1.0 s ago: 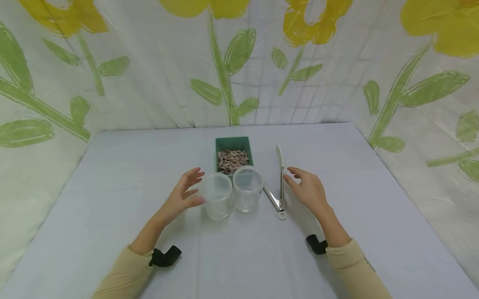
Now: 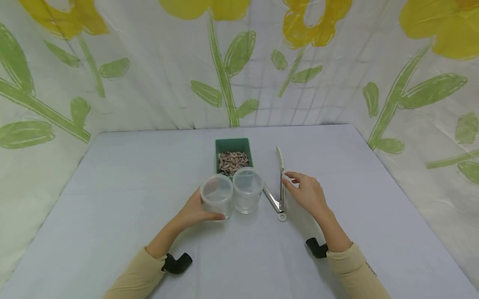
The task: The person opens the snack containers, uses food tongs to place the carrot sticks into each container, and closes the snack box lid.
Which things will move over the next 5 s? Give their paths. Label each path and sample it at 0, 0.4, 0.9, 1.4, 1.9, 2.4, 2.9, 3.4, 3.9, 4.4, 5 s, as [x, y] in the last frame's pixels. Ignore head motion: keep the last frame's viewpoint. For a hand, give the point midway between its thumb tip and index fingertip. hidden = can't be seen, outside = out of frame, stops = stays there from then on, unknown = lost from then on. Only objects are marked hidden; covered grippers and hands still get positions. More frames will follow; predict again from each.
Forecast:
clear plastic jar: [217, 201] [212, 198] [215, 195] [216, 203] [223, 209] [221, 212] [221, 214] [220, 217] [219, 226] [216, 236] [216, 210]
round clear plastic lid: [216, 188] [212, 183] [221, 183] [224, 193] [230, 199] [229, 200] [230, 203] [231, 205] [229, 211] [229, 218] [227, 202]
left hand: [217, 199] [212, 196] [212, 197] [211, 203] [219, 209] [222, 213] [223, 215] [223, 219] [222, 219] [222, 227] [212, 211]
right hand: [281, 177] [281, 174] [267, 179] [231, 188] [215, 190] [210, 195] [211, 200] [211, 202] [209, 209] [207, 218] [219, 197]

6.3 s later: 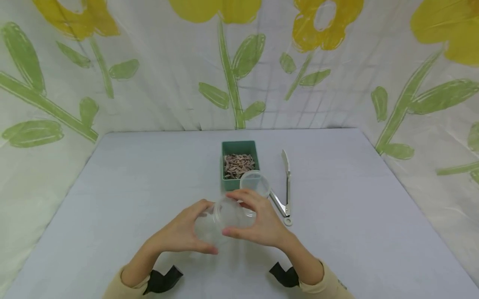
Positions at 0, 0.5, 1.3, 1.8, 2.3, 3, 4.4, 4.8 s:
clear plastic jar: [215, 226] [215, 232] [214, 248] [218, 253] [214, 231] [213, 198] stops
round clear plastic lid: [231, 215] [231, 219] [231, 232] [232, 237] [249, 218] [239, 235] [221, 245] [219, 246]
left hand: [216, 228] [217, 231] [220, 243] [221, 249] [218, 230] [212, 196] stops
right hand: [221, 213] [222, 218] [222, 234] [222, 238] [236, 216] [228, 236] [212, 248] [210, 249]

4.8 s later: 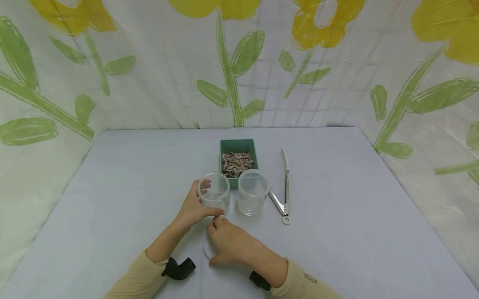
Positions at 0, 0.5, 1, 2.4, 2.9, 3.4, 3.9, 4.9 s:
clear plastic jar: [252, 195] [252, 195] [252, 195] [259, 199] [252, 206] [239, 225] [236, 223] [235, 223]
round clear plastic lid: [253, 183] [253, 183] [253, 183] [265, 187] [268, 194] [256, 212] [253, 211] [252, 210]
left hand: [213, 196] [213, 195] [213, 196] [191, 188] [209, 201] [235, 222] [235, 226] [232, 223]
right hand: [208, 248] [208, 246] [221, 209] [259, 184] [262, 191] [252, 208] [245, 208] [242, 206]

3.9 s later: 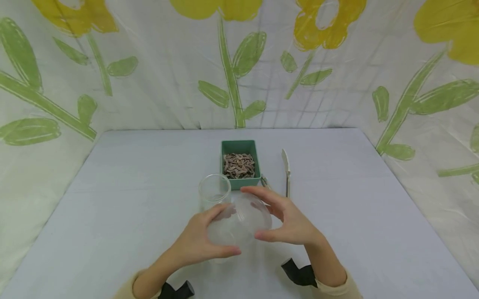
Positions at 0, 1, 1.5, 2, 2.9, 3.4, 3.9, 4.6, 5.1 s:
clear plastic jar: [237, 224] [236, 224] [235, 236] [233, 226] [232, 228] [235, 246] [240, 229] [242, 226] [240, 243]
round clear plastic lid: [254, 213] [253, 211] [254, 221] [252, 215] [250, 216] [252, 231] [254, 218] [256, 215] [254, 228]
left hand: [235, 227] [233, 224] [236, 236] [232, 227] [231, 230] [235, 249] [239, 233] [240, 227] [241, 242]
right hand: [246, 209] [242, 208] [243, 220] [251, 194] [244, 215] [247, 233] [252, 202] [248, 211] [247, 228]

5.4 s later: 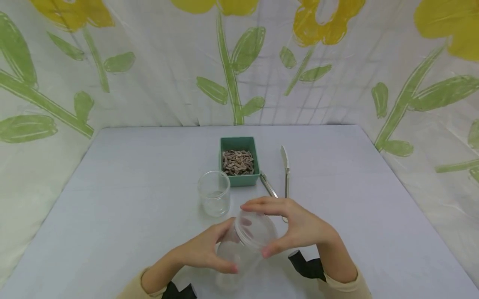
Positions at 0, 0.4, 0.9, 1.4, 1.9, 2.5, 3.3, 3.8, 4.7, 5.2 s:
clear plastic jar: [239, 250] [238, 257] [239, 227] [253, 209] [256, 198] stops
round clear plastic lid: [256, 229] [260, 232] [274, 214] [277, 221] [270, 248] [262, 248] [257, 239] [253, 239] stops
left hand: [241, 246] [241, 247] [244, 222] [251, 207] [252, 197] [249, 197] [222, 229] [207, 218] [185, 200] [198, 191]
right hand: [250, 230] [253, 232] [266, 213] [269, 220] [255, 247] [251, 251] [249, 240] [244, 242] [268, 204] [287, 174]

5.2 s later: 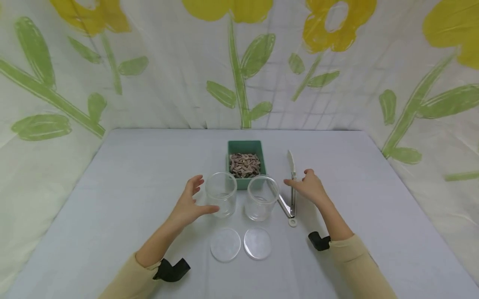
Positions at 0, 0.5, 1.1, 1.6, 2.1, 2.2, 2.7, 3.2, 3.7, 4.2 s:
clear plastic jar: [222, 195] [221, 195] [210, 193] [209, 193] [215, 193] [217, 193] stops
metal tongs with white tips: [287, 191] [286, 189] [291, 175] [303, 164] [288, 157] [285, 158] [278, 154] [270, 159] [269, 161] [269, 163]
left hand: [206, 192] [215, 195] [205, 189] [204, 190] [212, 191] stops
right hand: [293, 178] [282, 189] [292, 185] [303, 173] [294, 161] [290, 161] [279, 158] [269, 163] [266, 164] [267, 167]

